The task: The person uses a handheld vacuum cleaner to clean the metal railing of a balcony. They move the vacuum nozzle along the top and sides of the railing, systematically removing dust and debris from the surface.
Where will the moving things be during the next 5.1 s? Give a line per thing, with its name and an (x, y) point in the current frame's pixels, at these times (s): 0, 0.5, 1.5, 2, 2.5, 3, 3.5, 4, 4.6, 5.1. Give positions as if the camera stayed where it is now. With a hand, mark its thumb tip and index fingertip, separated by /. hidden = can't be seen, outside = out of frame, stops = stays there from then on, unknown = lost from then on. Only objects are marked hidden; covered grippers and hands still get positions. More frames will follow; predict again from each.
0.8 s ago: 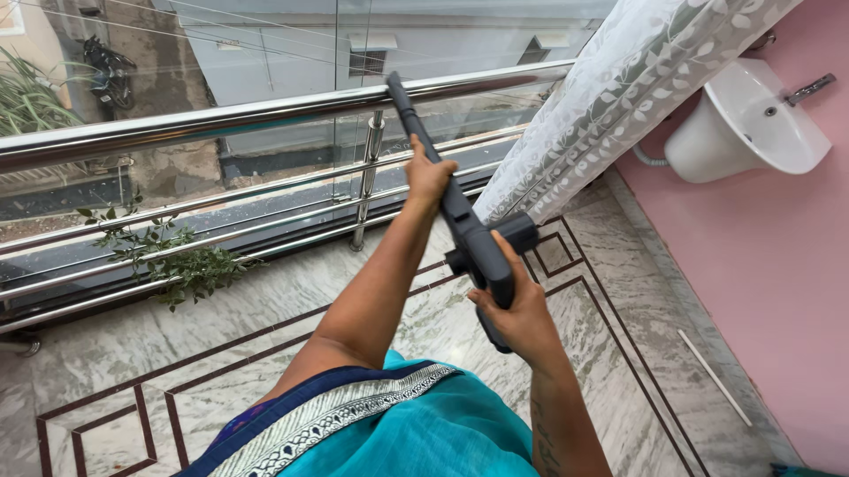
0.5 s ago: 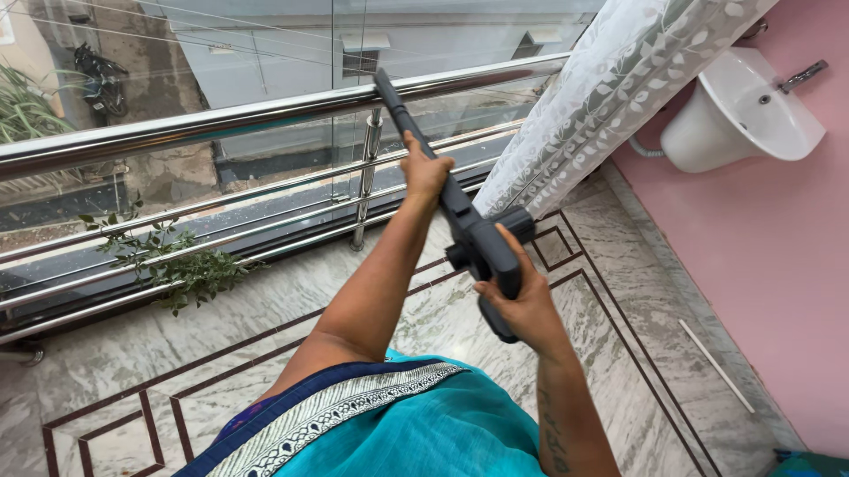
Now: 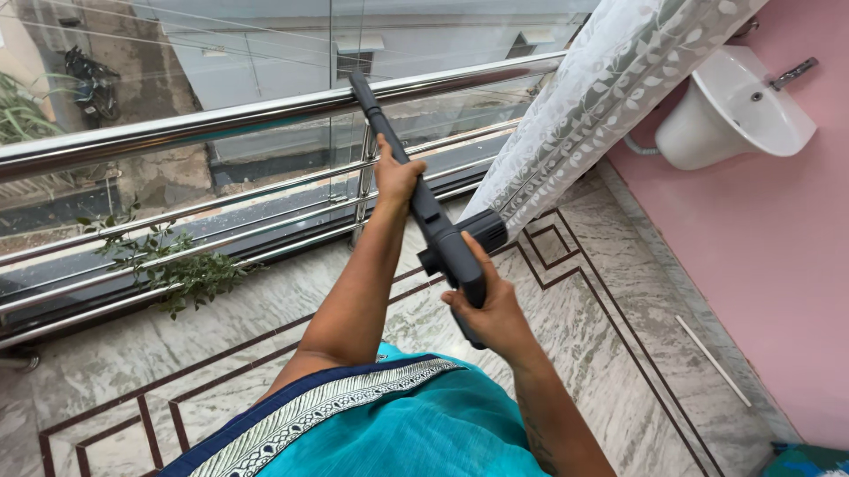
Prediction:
black handheld vacuum cleaner: (443, 238) (466, 235) (439, 232) (460, 230) (471, 227) (431, 227) (429, 226) (457, 226) (455, 230) (433, 231)
left hand: (421, 165)/(377, 135) (445, 167)/(399, 138) (414, 165)/(371, 137) (436, 167)/(403, 134) (447, 168)/(415, 134) (399, 165)/(362, 133) (403, 165)/(367, 132) (433, 169)/(400, 133) (435, 169)/(400, 135) (406, 168)/(365, 136)
right hand: (443, 297)/(465, 234) (469, 295)/(490, 232) (442, 293)/(460, 227) (468, 290)/(488, 227) (479, 286)/(501, 226) (441, 284)/(457, 223) (444, 280)/(458, 236) (463, 279)/(477, 247) (462, 285)/(474, 252) (441, 285)/(454, 246)

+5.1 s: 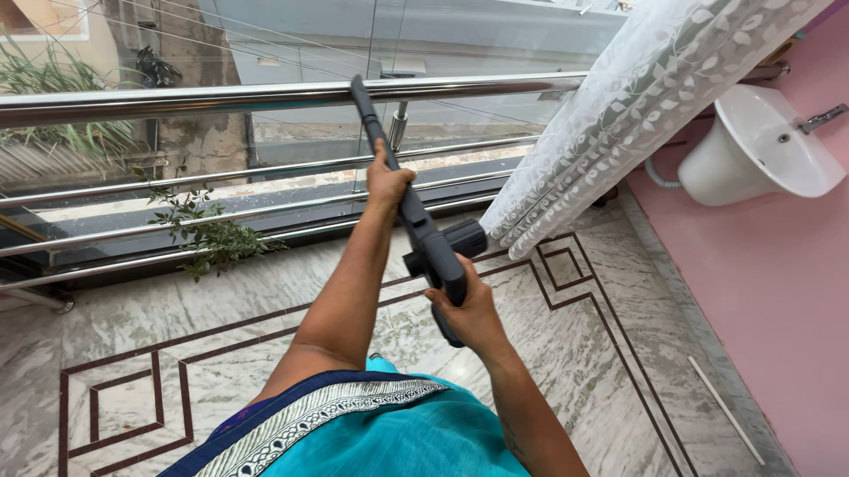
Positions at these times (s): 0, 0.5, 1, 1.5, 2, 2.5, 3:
black handheld vacuum cleaner: (427, 238) (404, 231) (445, 233) (428, 232) (387, 246) (406, 249) (402, 241)
left hand: (412, 175)/(377, 140) (389, 167)/(355, 135) (432, 175)/(402, 144) (412, 175)/(377, 142) (392, 171)/(364, 138) (398, 179)/(382, 134) (398, 169)/(385, 146)
right hand: (423, 292)/(442, 255) (401, 283)/(420, 244) (440, 286)/(461, 248) (430, 287)/(449, 247) (370, 315)/(397, 266) (400, 314)/(418, 297) (405, 285)/(416, 274)

